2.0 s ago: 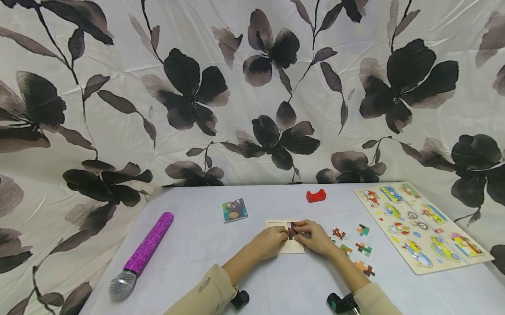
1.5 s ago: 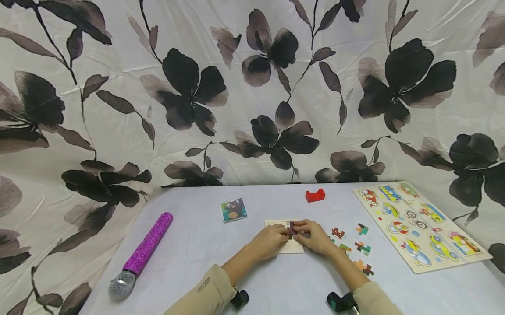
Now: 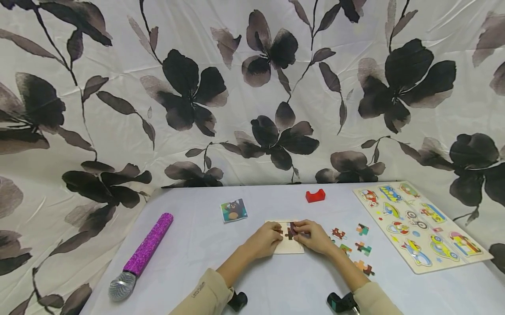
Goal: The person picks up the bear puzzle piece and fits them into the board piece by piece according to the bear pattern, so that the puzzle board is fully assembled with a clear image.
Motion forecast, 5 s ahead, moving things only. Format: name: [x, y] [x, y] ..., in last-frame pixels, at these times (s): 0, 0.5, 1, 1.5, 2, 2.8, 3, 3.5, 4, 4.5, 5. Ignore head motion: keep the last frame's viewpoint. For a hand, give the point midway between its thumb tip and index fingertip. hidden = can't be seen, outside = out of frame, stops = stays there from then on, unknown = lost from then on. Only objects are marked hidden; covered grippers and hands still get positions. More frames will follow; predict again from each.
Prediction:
left hand: [274, 238] [279, 235] [280, 238] [279, 240] [279, 241] [282, 247] [278, 246] [278, 242] [279, 235] stops

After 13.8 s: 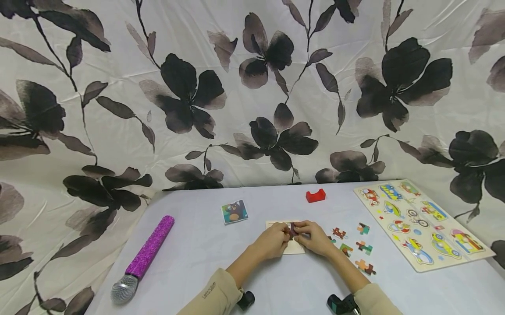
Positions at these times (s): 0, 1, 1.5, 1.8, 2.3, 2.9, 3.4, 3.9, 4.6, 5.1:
left hand: [281, 240] [284, 241] [284, 243] [284, 243] [285, 243] [284, 243] [284, 243] [277, 232] [267, 235] [266, 235]
right hand: [287, 231] [287, 232] [287, 232] [287, 232] [288, 230] [288, 227] [288, 227] [287, 227] [292, 224] [322, 229]

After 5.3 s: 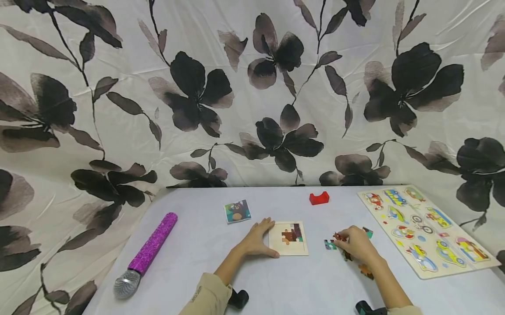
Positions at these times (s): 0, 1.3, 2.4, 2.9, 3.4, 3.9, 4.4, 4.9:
reddish-brown bear face puzzle piece: [340, 236] [324, 210] [294, 224] [286, 227] stops
right hand: [328, 238] [317, 206] [287, 218] [280, 222] [281, 223] [280, 224] [279, 227] [279, 229]

